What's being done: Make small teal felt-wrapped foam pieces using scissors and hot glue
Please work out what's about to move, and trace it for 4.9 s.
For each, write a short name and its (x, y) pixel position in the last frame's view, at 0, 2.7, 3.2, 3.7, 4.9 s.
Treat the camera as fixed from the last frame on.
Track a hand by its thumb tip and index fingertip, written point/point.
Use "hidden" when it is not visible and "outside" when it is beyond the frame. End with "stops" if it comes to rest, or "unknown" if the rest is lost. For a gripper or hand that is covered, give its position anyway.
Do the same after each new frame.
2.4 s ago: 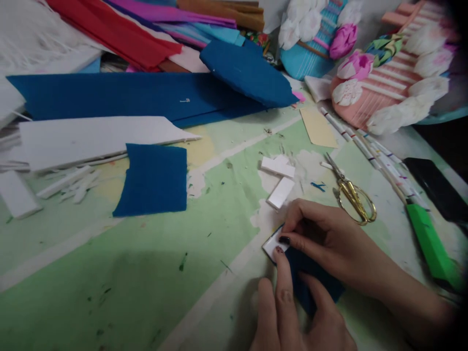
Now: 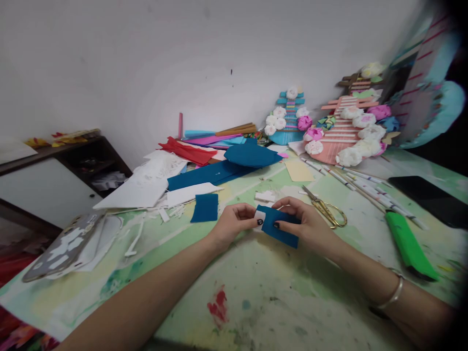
teal felt strip: (279, 225) (277, 250) stops
small white foam rectangle: (260, 219) (256, 244) stops
blue hot glue gun: hidden outside outside (401, 313) (293, 261)
left hand: (266, 221)/(261, 217) (251, 224)/(247, 229) (254, 233)/(250, 238) (256, 243)/(261, 240) (256, 246)/(258, 240)

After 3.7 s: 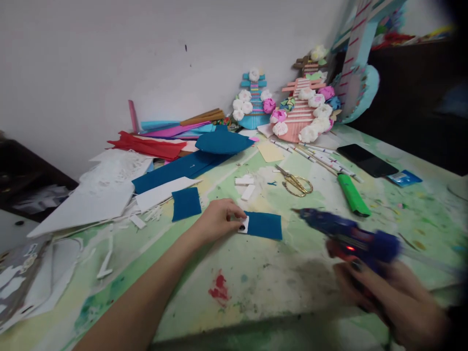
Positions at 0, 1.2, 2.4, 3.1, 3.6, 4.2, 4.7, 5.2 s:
teal felt strip: (263, 225) (263, 225) (263, 225) (263, 225) (263, 225) (263, 225) (258, 219) (245, 214)
blue hot glue gun: (357, 241) (279, 230) (281, 243) hidden hidden (425, 232) stops
right hand: (327, 249)/(322, 272) (275, 238)/(289, 262) (277, 255)/(277, 263) unknown

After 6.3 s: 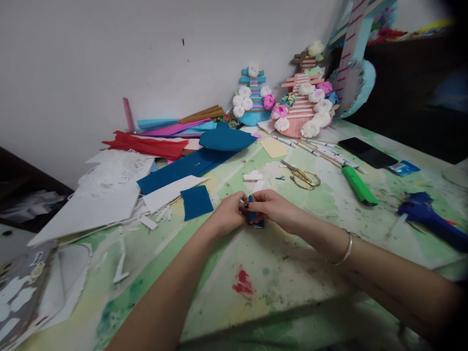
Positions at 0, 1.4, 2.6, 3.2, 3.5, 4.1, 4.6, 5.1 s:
teal felt strip: (254, 213) (254, 211) (272, 198) (281, 201) (284, 199) (278, 189) (280, 188) (280, 199)
left hand: (244, 221)/(250, 209) (261, 224)/(249, 194) (256, 201)/(257, 175) (259, 198)/(270, 190) (261, 198)/(270, 189) (264, 201)/(268, 185) (260, 192)/(258, 187) (261, 188)/(265, 196)
right hand: (246, 209)/(250, 211) (264, 211)/(254, 196) (270, 193)/(266, 188) (275, 198)/(273, 190) (279, 197)/(273, 195) (273, 188)/(273, 189) (279, 188)/(276, 187) (280, 198)/(276, 200)

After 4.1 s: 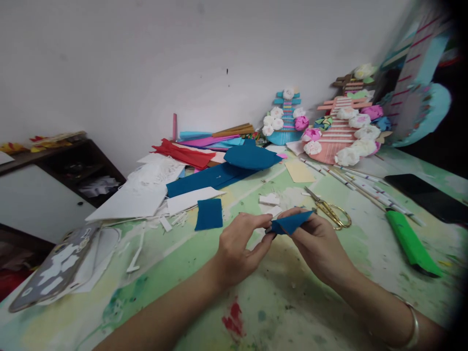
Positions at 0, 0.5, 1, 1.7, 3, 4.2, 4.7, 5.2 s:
teal felt strip: (289, 224) (290, 224) (289, 236) (287, 222) (290, 233) (291, 234) (289, 232) (290, 230)
left hand: (271, 235)/(275, 220) (267, 224)/(266, 218) (269, 220)/(273, 229) (278, 231)/(279, 229) (280, 239)/(280, 223) (283, 243)/(281, 235) (277, 241)/(274, 229) (269, 236)/(269, 227)
right hand: (283, 223)/(283, 223) (288, 225)/(286, 223) (288, 236)/(282, 238) (281, 224)/(280, 221) (283, 222)/(285, 224) (280, 226)/(283, 227) (278, 225)/(280, 228) (275, 232)/(280, 233)

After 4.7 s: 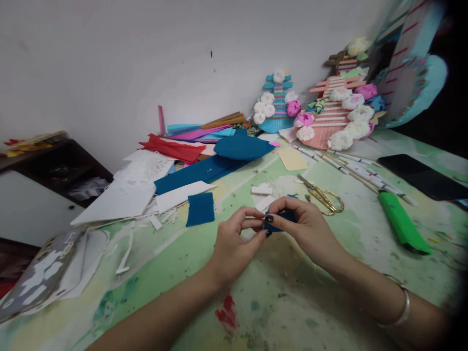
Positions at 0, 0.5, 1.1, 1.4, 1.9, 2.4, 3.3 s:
teal felt strip: (279, 221) (280, 219) (276, 219) (275, 219) (276, 219) (263, 211) (263, 214)
left hand: (267, 231)/(264, 220) (259, 227)/(258, 218) (271, 232)/(261, 215) (269, 231)/(265, 219) (270, 230)/(262, 219) (258, 216)/(251, 205) (257, 217)/(256, 214)
right hand: (267, 215)/(269, 218) (264, 223)/(270, 223) (267, 221)/(273, 224) (267, 221)/(274, 224) (265, 221)/(270, 224) (277, 202)/(267, 203) (267, 219)/(263, 215)

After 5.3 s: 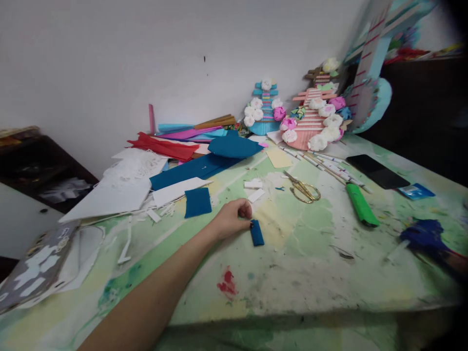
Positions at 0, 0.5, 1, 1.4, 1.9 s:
blue hot glue gun: hidden hidden (365, 236) (298, 227) (292, 226)

